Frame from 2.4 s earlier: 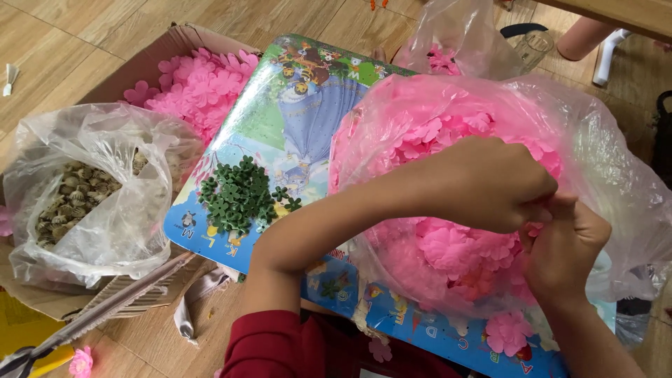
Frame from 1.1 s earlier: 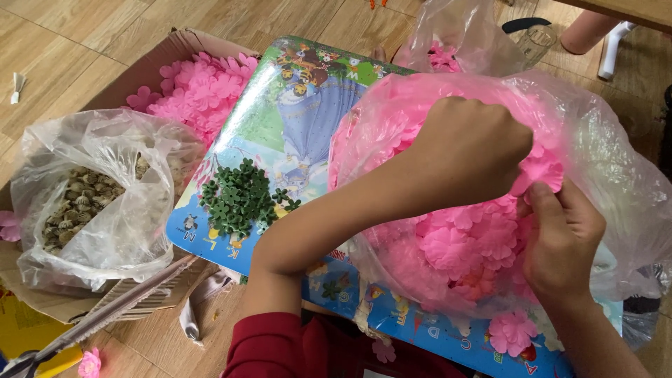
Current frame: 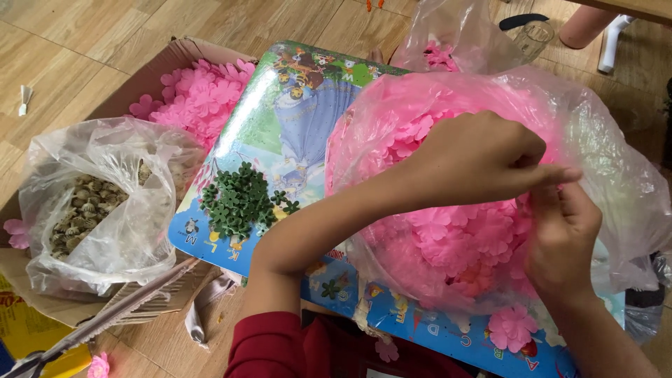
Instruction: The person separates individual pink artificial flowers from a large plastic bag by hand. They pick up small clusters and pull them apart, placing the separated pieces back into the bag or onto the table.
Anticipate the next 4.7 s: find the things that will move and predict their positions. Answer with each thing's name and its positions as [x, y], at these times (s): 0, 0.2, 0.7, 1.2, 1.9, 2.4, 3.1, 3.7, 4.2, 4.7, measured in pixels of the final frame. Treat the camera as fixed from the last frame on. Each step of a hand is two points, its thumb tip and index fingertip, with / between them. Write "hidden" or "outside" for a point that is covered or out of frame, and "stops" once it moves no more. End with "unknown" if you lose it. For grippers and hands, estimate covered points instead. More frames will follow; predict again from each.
pink fabric flower cluster: [556, 185] [560, 183] [556, 171] [555, 187] [560, 170] [572, 163] [575, 182] [592, 179] [582, 192] [531, 198]
left hand: [572, 175]/[501, 179] [559, 188]/[515, 183] [531, 164]/[512, 166] [553, 190]/[548, 175] [549, 124]/[525, 135] [533, 165]/[532, 163] [560, 178]/[556, 177] [579, 172]/[557, 176] [591, 219]/[554, 200] [522, 208]/[489, 196]
right hand: [544, 174]/[537, 209] [552, 181]/[539, 206] [549, 178]/[537, 199] [577, 172]/[557, 215] [553, 179]/[543, 203] [560, 179]/[548, 183] [565, 194]/[549, 201] [576, 185]/[568, 198] [585, 193]/[570, 191] [548, 169]/[516, 202]

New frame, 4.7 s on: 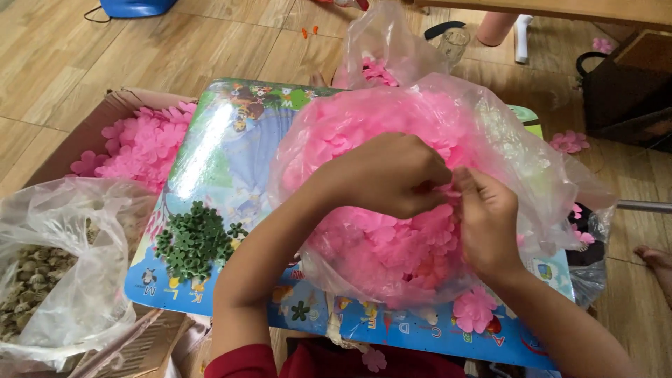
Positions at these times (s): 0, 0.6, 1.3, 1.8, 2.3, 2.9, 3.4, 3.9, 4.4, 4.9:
pink fabric flower cluster: [454, 190] [477, 203] [419, 169] [445, 177] [453, 163] [427, 168] hidden hidden hidden hidden
left hand: [447, 200]/[418, 196] [470, 208]/[447, 205] [427, 179]/[398, 182] [431, 178]/[413, 193] [429, 161]/[430, 173] [425, 160]/[411, 184] [407, 152]/[411, 147] unknown
right hand: [463, 162]/[445, 196] [469, 156]/[467, 155] [435, 177]/[429, 176] [436, 179]/[443, 186] [460, 163]/[460, 161] [452, 164]/[437, 163] [454, 181]/[437, 183] [390, 260]/[379, 203] [415, 198]/[417, 174] [412, 203]/[418, 160]

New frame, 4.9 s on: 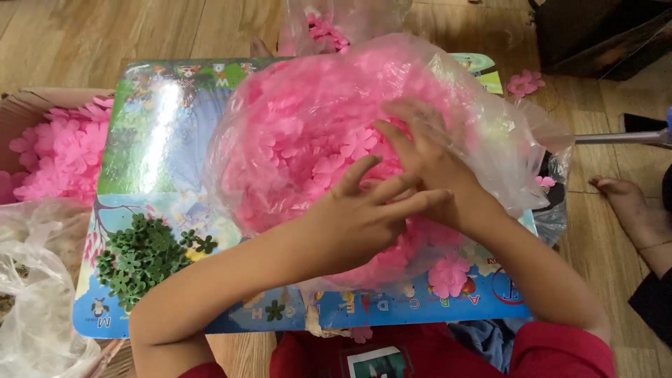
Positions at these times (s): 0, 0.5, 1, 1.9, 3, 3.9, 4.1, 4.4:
pink fabric flower cluster: hidden hidden hidden hidden [368, 163] [379, 164] stops
left hand: [389, 204]/[402, 216] [372, 180]/[379, 179] [357, 155]/[342, 142] [328, 136]/[336, 153] [367, 183]/[354, 159] [375, 171]/[355, 149] [386, 175]/[364, 162] [371, 169]/[361, 175]
right hand: [375, 176]/[375, 128] [374, 179]/[381, 109] [387, 167]/[384, 147] [351, 227]/[354, 200] [359, 181]/[377, 143] [375, 165]/[378, 163] [387, 159]/[391, 177] [384, 161]/[406, 180]

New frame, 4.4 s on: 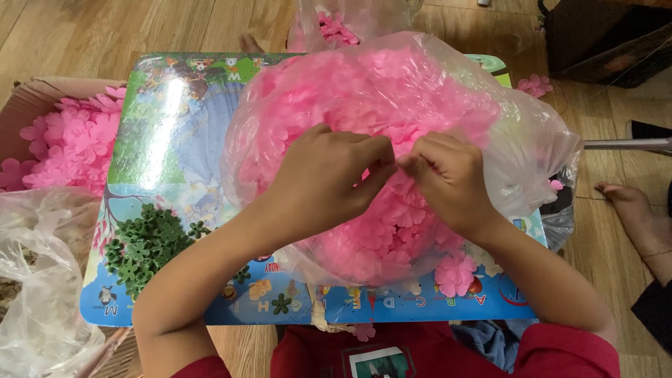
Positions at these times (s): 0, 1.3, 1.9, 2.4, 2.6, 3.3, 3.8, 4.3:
pink fabric flower cluster: [399, 164] [417, 155] [403, 157] [395, 149] [397, 149] [427, 164] [400, 158] [414, 149]
left hand: [387, 166]/[377, 172] [386, 184]/[374, 154] [404, 156]/[403, 154] [381, 131]/[367, 151] [400, 135]/[357, 164] [368, 127]/[360, 148] [391, 134]/[376, 168] [409, 147]/[393, 157]
right hand: [400, 158]/[420, 178] [404, 151]/[412, 161] [386, 173]/[417, 178] [410, 142]/[408, 151] [405, 161]/[404, 161] [402, 152]/[414, 154] [402, 164]/[400, 159] [439, 140]/[436, 170]

